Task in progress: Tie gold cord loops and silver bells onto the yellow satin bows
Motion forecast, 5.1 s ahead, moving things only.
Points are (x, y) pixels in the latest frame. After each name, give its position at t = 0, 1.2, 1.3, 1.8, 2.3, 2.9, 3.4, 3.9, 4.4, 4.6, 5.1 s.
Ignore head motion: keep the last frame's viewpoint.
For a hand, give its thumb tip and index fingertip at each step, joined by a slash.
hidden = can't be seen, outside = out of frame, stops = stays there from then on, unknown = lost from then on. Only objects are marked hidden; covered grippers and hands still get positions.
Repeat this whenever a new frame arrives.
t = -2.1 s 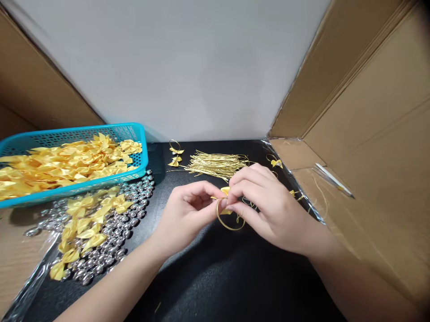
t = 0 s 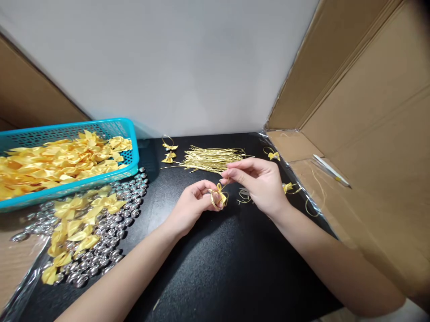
yellow satin bow with gold loop: (220, 196) (217, 194) (218, 194) (223, 205) (219, 196) (216, 191) (216, 193) (216, 193) (218, 196) (219, 197) (224, 208)
thin gold cord: (225, 185) (225, 190) (226, 189) (227, 192) (225, 183) (223, 184) (223, 186) (224, 188) (226, 188) (230, 188) (240, 181)
left hand: (225, 195)/(218, 193) (222, 196)/(214, 192) (223, 198)/(215, 193) (226, 210)/(223, 204) (225, 198)/(220, 194) (223, 194)/(215, 190) (225, 198)/(212, 192) (225, 197)/(213, 193) (227, 199)/(217, 195) (227, 198)/(218, 196) (231, 212)/(224, 206)
right hand: (226, 170)/(228, 167) (233, 171)/(231, 171) (234, 168)/(232, 169) (232, 169)/(229, 166) (228, 171)/(228, 170) (228, 171)/(226, 171) (227, 174)/(226, 174) (229, 171)/(227, 171) (232, 165)/(232, 166) (231, 169)/(233, 169) (253, 146)/(260, 144)

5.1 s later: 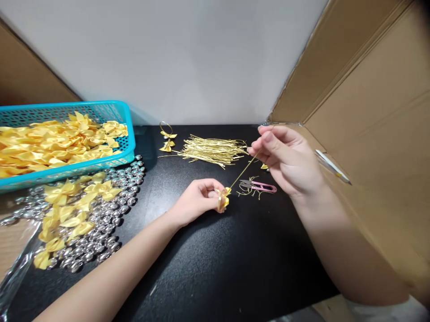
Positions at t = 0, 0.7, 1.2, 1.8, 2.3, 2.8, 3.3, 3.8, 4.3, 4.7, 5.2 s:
yellow satin bow with gold loop: (224, 199) (231, 219) (233, 222) (233, 218) (233, 219) (235, 213) (234, 216) (231, 207) (230, 196) (227, 192) (225, 199)
thin gold cord: (244, 170) (261, 166) (262, 169) (260, 174) (262, 173) (263, 171) (263, 171) (259, 162) (250, 169) (241, 171) (231, 182)
left hand: (231, 203)/(224, 197) (238, 230)/(235, 221) (238, 235)/(238, 225) (239, 222)/(236, 219) (239, 218)/(234, 220) (238, 219)/(239, 214) (242, 216)/(236, 215) (238, 205)/(231, 206) (227, 189)/(224, 195) (221, 191)/(221, 183) (221, 200)/(222, 197)
right hand: (261, 132)/(267, 131) (276, 113)/(271, 115) (273, 116)/(266, 118) (273, 120)/(272, 115) (274, 117)/(272, 113) (275, 117)/(273, 116) (281, 115)/(283, 121) (274, 121)/(278, 129) (261, 134)/(265, 136) (240, 155)/(241, 155) (232, 171)/(229, 174)

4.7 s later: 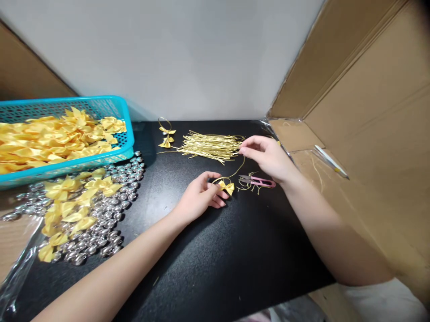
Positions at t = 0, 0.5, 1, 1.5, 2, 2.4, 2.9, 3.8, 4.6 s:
yellow satin bow with gold loop: (226, 187) (224, 195) (225, 192) (222, 186) (220, 183) (219, 182) (221, 183) (218, 179) (225, 188)
thin gold cord: (240, 166) (230, 178) (229, 179) hidden hidden hidden hidden (249, 172) (256, 200)
left hand: (220, 187)/(221, 178) (221, 196)/(222, 192) (222, 189)/(218, 193) (222, 185)/(218, 188) (218, 181)/(215, 185) (219, 181)/(215, 185) (218, 182)/(215, 185) (214, 177)/(211, 181) (223, 186)/(216, 187)
right hand: (239, 150)/(240, 150) (231, 167)/(229, 169) (230, 168)/(228, 173) (223, 184)/(220, 188) (222, 179)/(221, 184) (223, 184)/(221, 178) (229, 181)/(233, 187) (277, 174)/(283, 181) (280, 185)/(282, 181)

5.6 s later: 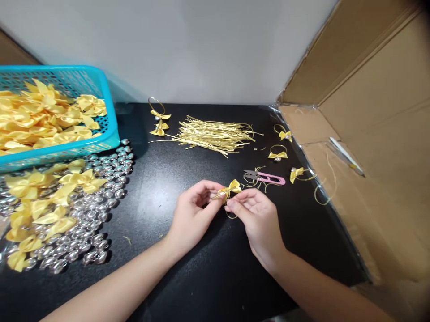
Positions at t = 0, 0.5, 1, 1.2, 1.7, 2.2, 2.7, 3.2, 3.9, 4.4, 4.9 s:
yellow satin bow with gold loop: (230, 190) (232, 192) (234, 194) (235, 193) (234, 197) (235, 197) (220, 182) (213, 178) (230, 194) stops
thin gold cord: (231, 216) (232, 215) (232, 215) (232, 214) (232, 218) (232, 218) (226, 201) (211, 197) (228, 216) (230, 206) (234, 210)
left hand: (227, 194)/(226, 193) (230, 197)/(231, 190) (231, 199)/(232, 193) (232, 198)/(233, 192) (231, 198)/(233, 199) (235, 201)/(236, 202) (220, 181)/(218, 187) (214, 176)/(212, 182) (229, 190)/(229, 197) (229, 191)/(229, 196) (231, 193)/(230, 200)
right hand: (226, 201)/(236, 199) (227, 199)/(241, 203) (228, 200)/(237, 199) (230, 198)/(238, 197) (224, 202)/(240, 206) (224, 204)/(240, 205) (227, 213)/(237, 207) (244, 220)/(238, 219) (228, 208)/(228, 210) (231, 205)/(228, 206) (239, 200)/(235, 209)

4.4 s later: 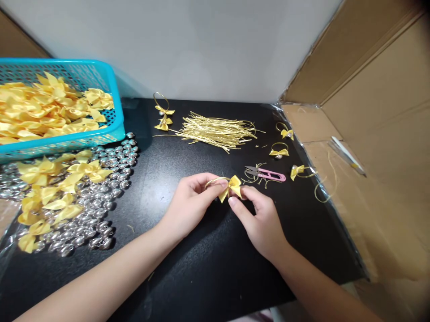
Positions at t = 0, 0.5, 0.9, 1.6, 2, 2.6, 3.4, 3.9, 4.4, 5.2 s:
yellow satin bow with gold loop: (230, 187) (231, 189) (227, 188) (233, 209) (235, 200) (229, 190) (229, 191) (228, 200) (231, 204) (227, 196)
thin gold cord: (230, 199) (234, 203) (225, 203) hidden hidden hidden hidden hidden (237, 191) (235, 190)
left hand: (230, 183)/(230, 189) (232, 185)/(231, 193) (227, 186)/(223, 194) (233, 204)/(228, 214) (228, 197)/(230, 203) (224, 187)/(225, 192) (227, 191)/(227, 196) (224, 194)/(223, 201) (227, 201)/(226, 210) (225, 196)/(223, 204)
right hand: (232, 198)/(229, 199) (239, 193)/(236, 202) (231, 209)/(230, 219) (246, 212)/(244, 219) (268, 185)/(258, 186) (233, 193)/(235, 205) (232, 189)/(234, 199) (237, 201)/(242, 207) (238, 187)/(242, 192) (240, 188)/(242, 195)

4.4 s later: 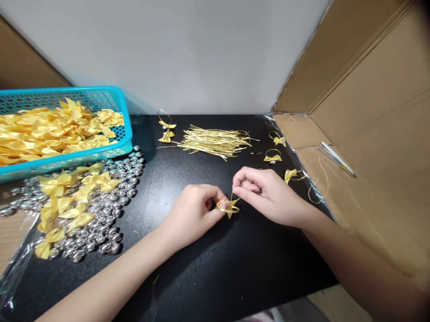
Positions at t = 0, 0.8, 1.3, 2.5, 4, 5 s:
thin gold cord: (233, 194) (232, 193) hidden (241, 214) (238, 209) (237, 184)
left hand: (225, 204)/(225, 213) (223, 199)/(222, 207) (227, 198)/(229, 203) (233, 198)/(231, 201) (238, 199)/(229, 197) (233, 197)/(228, 196)
right hand: (234, 191)/(238, 195) (236, 191)/(238, 198) (230, 189)/(233, 194) (227, 190)/(230, 194) (231, 185)/(233, 187) (255, 161)/(258, 166)

